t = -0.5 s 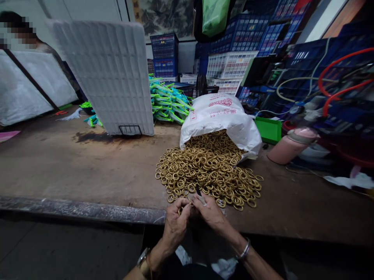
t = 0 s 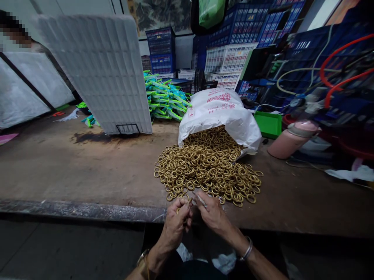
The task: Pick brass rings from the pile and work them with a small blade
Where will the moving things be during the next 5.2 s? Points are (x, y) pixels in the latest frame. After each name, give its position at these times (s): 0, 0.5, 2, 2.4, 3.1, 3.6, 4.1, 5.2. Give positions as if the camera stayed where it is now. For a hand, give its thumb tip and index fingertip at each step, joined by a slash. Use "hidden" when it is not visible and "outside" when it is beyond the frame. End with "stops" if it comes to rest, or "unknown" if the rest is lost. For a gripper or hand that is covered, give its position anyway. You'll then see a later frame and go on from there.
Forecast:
small blade with white-wrapped handle: (200, 199) (192, 207) (192, 212) (193, 210) (194, 204) (188, 184) (192, 181) (206, 182)
handful of brass rings: hidden hidden hidden hidden (175, 228) (168, 228) (166, 218) hidden
brass ring: (188, 200) (184, 205) (182, 213) (179, 218) (187, 215) hidden hidden hidden
left hand: (188, 203)/(188, 209) (190, 204)/(187, 211) (189, 213)/(187, 220) (187, 215)/(187, 218) (187, 219)/(186, 224) (172, 209)/(174, 210) (169, 199)/(173, 199) (194, 196)/(197, 191)
right hand: (198, 202)/(195, 205) (202, 210)/(193, 206) (203, 213)/(195, 208) (201, 213)/(194, 210) (203, 211)/(196, 208) (187, 184)/(187, 186) (190, 180)/(189, 185) (198, 186)/(197, 188)

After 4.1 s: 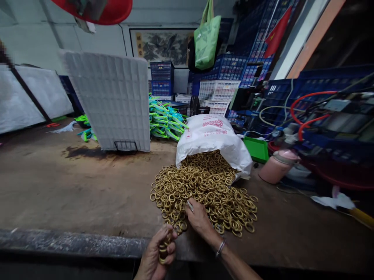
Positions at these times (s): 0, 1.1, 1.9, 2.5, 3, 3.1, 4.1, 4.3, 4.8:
small blade with white-wrapped handle: (190, 205) (205, 208) (201, 211) (199, 213) (194, 222) (192, 223) (191, 220) (200, 220) (196, 217)
handful of brass rings: (163, 251) hidden hidden hidden hidden hidden hidden hidden (177, 249)
brass ring: hidden (192, 216) (188, 216) (188, 221) (184, 219) (183, 220) (187, 229) hidden hidden
left hand: (167, 228)/(170, 227) (193, 223)/(196, 218) (191, 220)/(191, 225) (188, 220)/(188, 227) (183, 219)/(183, 223) (184, 219)/(183, 223) (188, 229)/(186, 238) (186, 228)/(185, 234) (183, 224)/(183, 230)
right hand: (188, 205)/(187, 210) (197, 212)/(195, 215) (191, 213)/(194, 221) (189, 214)/(191, 223) (195, 224)/(191, 228) (197, 229)/(190, 229) (200, 228)/(193, 227) (194, 218)/(194, 226) (186, 220)/(188, 229)

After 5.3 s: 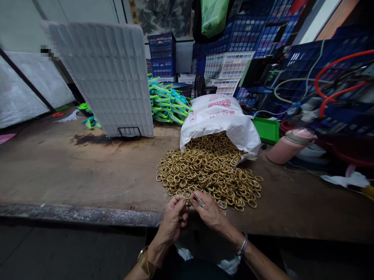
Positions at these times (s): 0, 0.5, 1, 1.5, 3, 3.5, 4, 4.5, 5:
small blade with white-wrapped handle: (199, 201) (199, 196) (200, 198) (191, 204) (211, 198) (215, 211) (213, 207) (207, 209) (204, 214)
brass ring: (188, 200) (189, 201) (190, 199) (182, 206) hidden hidden hidden hidden hidden
brass ring: hidden hidden hidden hidden (202, 197) (203, 212) (202, 216) (199, 217) (198, 215)
right hand: (190, 199)/(192, 205) (191, 197)/(193, 203) (195, 198)/(195, 204) (200, 210)/(191, 206) (203, 196)/(203, 200) (206, 214)/(207, 219) (204, 210)/(207, 216) (202, 210)/(202, 215) (209, 219)/(204, 220)

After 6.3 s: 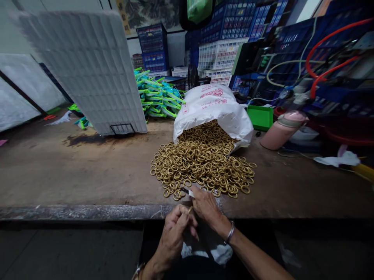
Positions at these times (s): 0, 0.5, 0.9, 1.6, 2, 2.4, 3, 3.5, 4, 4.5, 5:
small blade with white-wrapped handle: (189, 192) (186, 183) (192, 191) (198, 190) (197, 192) (194, 199) (191, 202) (184, 183) (189, 182) (201, 188) (199, 192)
brass ring: (190, 210) (180, 217) hidden hidden hidden hidden hidden hidden hidden hidden hidden
brass ring: hidden hidden (185, 195) (189, 196) (187, 196) (186, 197) (183, 200) (178, 215) hidden hidden hidden
brass ring: hidden hidden hidden hidden hidden hidden hidden hidden (184, 185) (190, 200) (188, 200)
left hand: (187, 210)/(191, 219) (180, 204)/(182, 210) (182, 194)/(183, 199) (190, 198)/(194, 206) (188, 198)/(189, 207) (186, 196)/(187, 203) (186, 199)/(185, 205) (180, 202)/(185, 209) (176, 197)/(178, 203) (189, 203)/(193, 199) (187, 199)/(188, 209)
right hand: (196, 195)/(191, 193) (194, 186)/(189, 182) (197, 195)/(190, 192) (191, 193)/(193, 200) (191, 195)/(191, 199) (197, 202)/(193, 204) (198, 207)/(192, 204) (186, 185)/(185, 184) (188, 183)/(187, 185) (191, 196)/(191, 196) (190, 195)/(191, 202)

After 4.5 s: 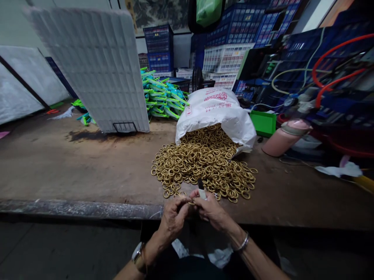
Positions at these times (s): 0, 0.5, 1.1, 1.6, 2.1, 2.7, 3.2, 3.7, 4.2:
small blade with white-wrapped handle: (202, 191) (199, 195) (190, 205) (189, 200) (184, 190) (198, 194) (199, 195) (195, 198) (189, 207)
brass ring: (191, 202) (189, 202) (182, 204) (184, 212) hidden hidden hidden hidden hidden
left hand: (189, 205)/(194, 202) (188, 202)/(189, 212) (186, 203)/(183, 208) (185, 212)/(185, 220) (171, 205)/(174, 208) (186, 205)/(188, 200) (187, 207)/(188, 212) (186, 206)/(186, 218) (185, 205)/(183, 211)
right hand: (192, 198)/(192, 198) (190, 197)/(192, 204) (200, 213)/(191, 209) (198, 206)/(192, 203) (188, 195)/(182, 189) (190, 203)/(191, 203) (190, 200)/(191, 207) (188, 200)/(190, 208) (195, 214)/(189, 214)

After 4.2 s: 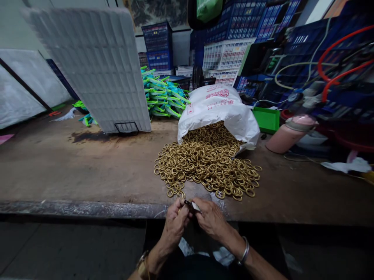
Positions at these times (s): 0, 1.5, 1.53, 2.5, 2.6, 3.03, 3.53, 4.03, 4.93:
small blade with white-wrapped handle: (193, 205) (190, 187) (191, 188) (195, 191) (195, 191) (191, 201) (189, 203) (193, 198) (191, 191)
brass ring: hidden (182, 194) (182, 194) (183, 195) (183, 195) (182, 198) (180, 201) (190, 212) hidden
left hand: (190, 203)/(188, 209) (181, 196)/(182, 199) (181, 195)/(183, 198) (186, 198)/(188, 205) (186, 198)/(187, 205) (183, 199)/(183, 204) (182, 200)/(184, 204) (185, 212)/(186, 217) unknown
right hand: (199, 213)/(193, 212) (190, 191)/(187, 191) (190, 192)/(187, 192) (187, 194)/(188, 199) (188, 194)/(188, 200) (195, 207)/(189, 207) (198, 208)/(190, 206) (198, 202)/(193, 201) (192, 196)/(187, 190)

